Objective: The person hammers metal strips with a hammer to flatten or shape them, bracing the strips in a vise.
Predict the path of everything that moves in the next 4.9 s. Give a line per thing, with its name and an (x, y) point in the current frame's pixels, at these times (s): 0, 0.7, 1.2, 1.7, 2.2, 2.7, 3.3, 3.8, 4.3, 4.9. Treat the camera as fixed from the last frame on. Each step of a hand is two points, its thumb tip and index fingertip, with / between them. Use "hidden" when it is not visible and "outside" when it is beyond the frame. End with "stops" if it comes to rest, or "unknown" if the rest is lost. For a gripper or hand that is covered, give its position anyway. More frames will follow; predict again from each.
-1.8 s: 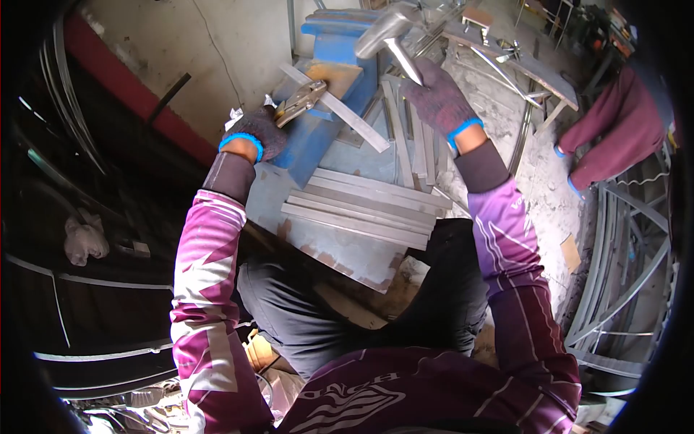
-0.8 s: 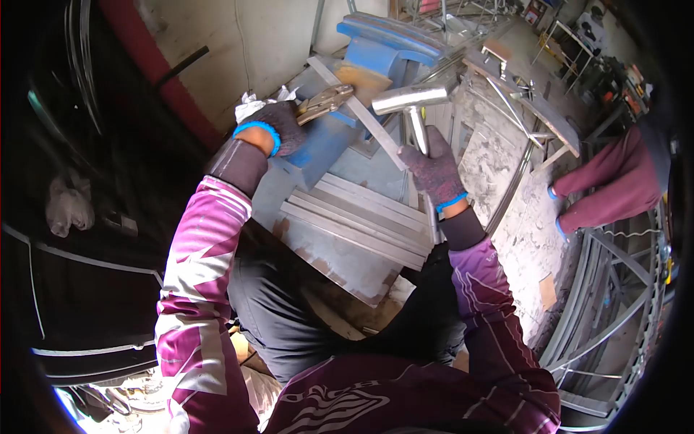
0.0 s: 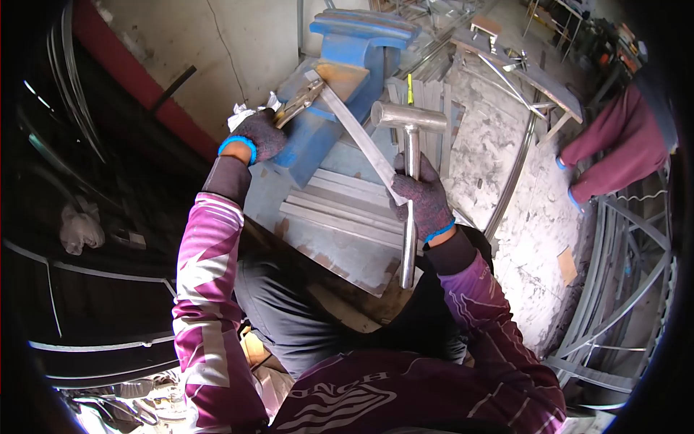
steel T-shaped hammer: (412, 157) (409, 160) (407, 161) (407, 161) (409, 104) (347, 59) (395, 141) (415, 164) (405, 168) (403, 169)
flat metal strip: (357, 135) (358, 137) (357, 137) (357, 137) (360, 137) (360, 136) (355, 134) (372, 152) (369, 158) (368, 158)
left hand: (277, 132)/(271, 124) (278, 129)/(275, 120) (283, 126)/(273, 118) (280, 125)/(273, 117) (275, 121)/(275, 112) (269, 122)/(271, 107) (280, 128)/(273, 118) (279, 130)/(271, 118) (282, 128)/(274, 114) (281, 125)/(276, 113)
right hand: (393, 182)/(397, 161) (391, 182)/(393, 165) (391, 183)/(392, 167) (391, 179)/(392, 166) (397, 112)/(407, 105) (338, 68)/(342, 46) (376, 160)/(379, 142) (400, 189)/(399, 162) (391, 190)/(392, 172) (389, 191)/(392, 177)

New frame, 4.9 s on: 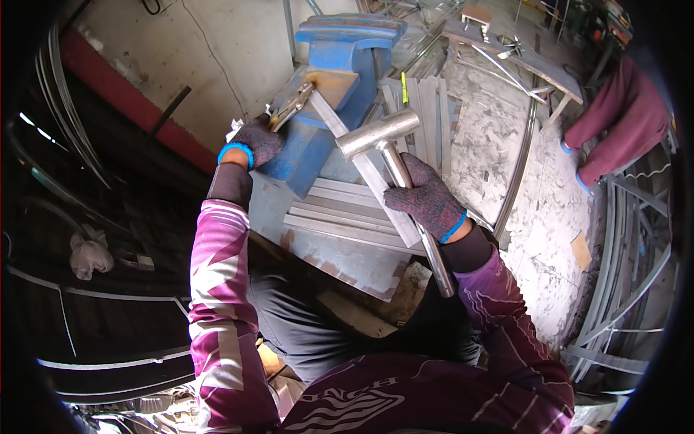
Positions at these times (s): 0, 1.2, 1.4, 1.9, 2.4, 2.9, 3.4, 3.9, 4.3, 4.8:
steel T-shaped hammer: (398, 171) (397, 173) (397, 174) (402, 170) (344, 62) (347, 76) (379, 135) (454, 109) (447, 118) (422, 135)
flat metal strip: (363, 164) (363, 164) (363, 165) (362, 165) (351, 164) (348, 164) (354, 164) (432, 136) (416, 127) (416, 127)
right hand: (385, 195)/(388, 181) (384, 197)/(390, 183) (385, 197)/(389, 184) (390, 186)/(399, 180) (329, 80)/(337, 63) (334, 92)/(338, 71) (355, 154)/(362, 141) (435, 115)/(437, 108) (432, 121)/(438, 119) (418, 144)/(416, 122)

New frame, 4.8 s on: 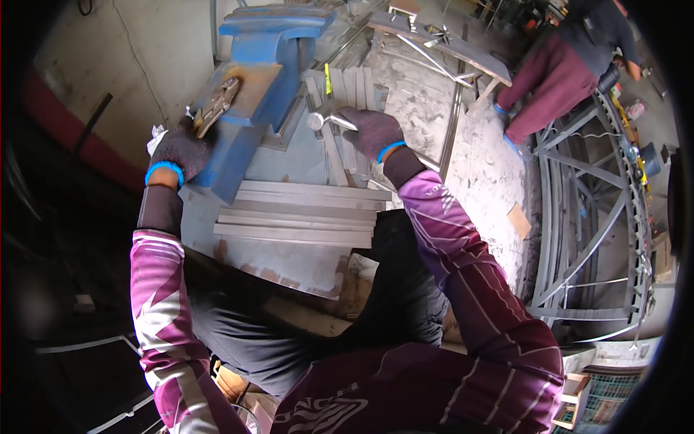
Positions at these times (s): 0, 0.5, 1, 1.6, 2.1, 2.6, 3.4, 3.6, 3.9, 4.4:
steel T-shaped hammer: (349, 125) (331, 140) (314, 141) stops
locking pliers: (216, 106) (217, 105) (215, 112) (189, 115) (151, 139) (173, 139) (187, 133) (206, 117) (212, 122) (215, 121)
flat metal strip: (317, 189) (317, 189) (317, 189) (341, 225) (238, 84) (218, 94) (222, 89) (221, 86) (227, 89) (226, 89)
left hand: (203, 140)/(192, 122) (203, 136)/(195, 123) (206, 137)/(197, 124) (190, 162)/(182, 143) (173, 179)/(166, 166) (182, 178)/(167, 157) (185, 176)/(175, 150) (183, 152)/(185, 130) (193, 155)/(193, 139) (198, 152)/(198, 134)
right hand: (346, 134)/(343, 112) (329, 149)/(322, 131) (379, 202)/(374, 178) (425, 227)/(426, 229) (297, 110)/(290, 118) (260, 118)/(255, 103) (252, 112)/(239, 97) stops

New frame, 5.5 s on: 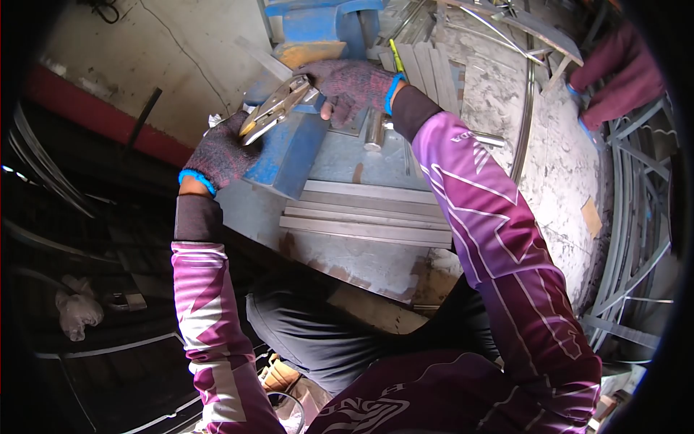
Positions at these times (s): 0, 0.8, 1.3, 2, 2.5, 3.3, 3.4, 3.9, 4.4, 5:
steel T-shaped hammer: (388, 125) (388, 125) (388, 125) (414, 127) (413, 99) (360, 32) (351, 38) (326, 63) (336, 71) (456, 180)
flat metal strip: (285, 74) (285, 74) (288, 73) (283, 75) (271, 71) (265, 70) (268, 69) (266, 69) (271, 73) (280, 72)
left hand: (254, 143)/(255, 121) (254, 141)/(257, 121) (254, 139)/(256, 121) (243, 142)/(250, 120) (236, 138)/(243, 116) (242, 143)/(247, 125) (247, 143)/(251, 127) (251, 141)/(250, 129) stops
right hand: (316, 90)/(300, 78) (319, 89)/(298, 79) (318, 89)/(299, 77) (423, 137)/(426, 122) (427, 107)/(430, 110) (349, 58)/(362, 59) (338, 73)/(351, 64) (309, 90)/(316, 81) (319, 93)/(322, 90) (454, 183)/(444, 187)

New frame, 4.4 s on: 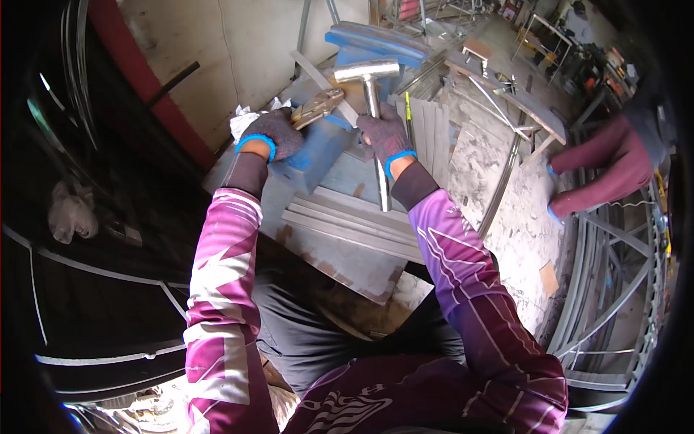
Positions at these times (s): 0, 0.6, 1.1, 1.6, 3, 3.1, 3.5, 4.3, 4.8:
steel T-shaped hammer: (373, 105) (442, 207) (426, 198) (413, 206) (411, 93) (414, 95) (415, 99) (401, 94) (380, 83)
right hand: (361, 117)/(361, 115) (439, 210)/(430, 212) (418, 208)/(412, 209) (403, 219)/(402, 220) (396, 109)/(408, 106) (400, 109)/(411, 109) (400, 114)/(410, 115) (388, 108)/(400, 101) (377, 99)/(383, 84)

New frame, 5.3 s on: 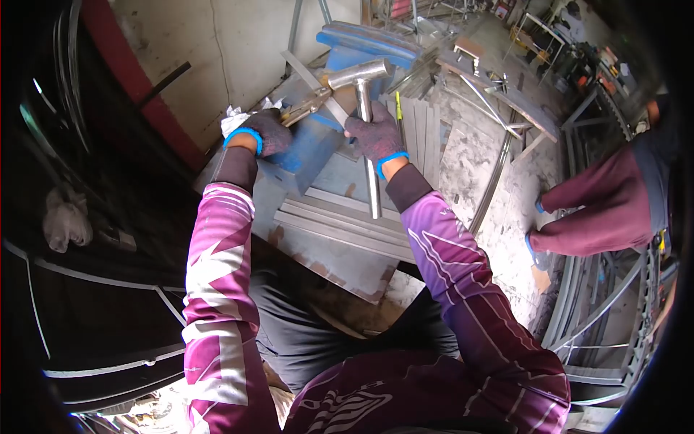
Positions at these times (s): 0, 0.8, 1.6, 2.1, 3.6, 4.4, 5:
steel T-shaped hammer: (365, 109) (404, 145) (426, 203) (410, 259) (429, 112) (381, 88) (395, 155)
flat metal strip: (319, 90) (343, 112) (340, 114) (337, 115) (339, 112) (337, 108) (351, 134)
left hand: (279, 134)/(275, 119) (283, 133)/(276, 124) (284, 139)/(276, 127) (284, 129)/(279, 118) (279, 117)/(276, 110) (280, 123)/(278, 112) (280, 134)/(273, 118)
right hand: (348, 122)/(359, 119) (383, 156)/(391, 151) (413, 217)/(419, 215) (401, 271)/(405, 267) (421, 123)/(419, 100) (368, 104)/(380, 86) (379, 168)/(386, 160)

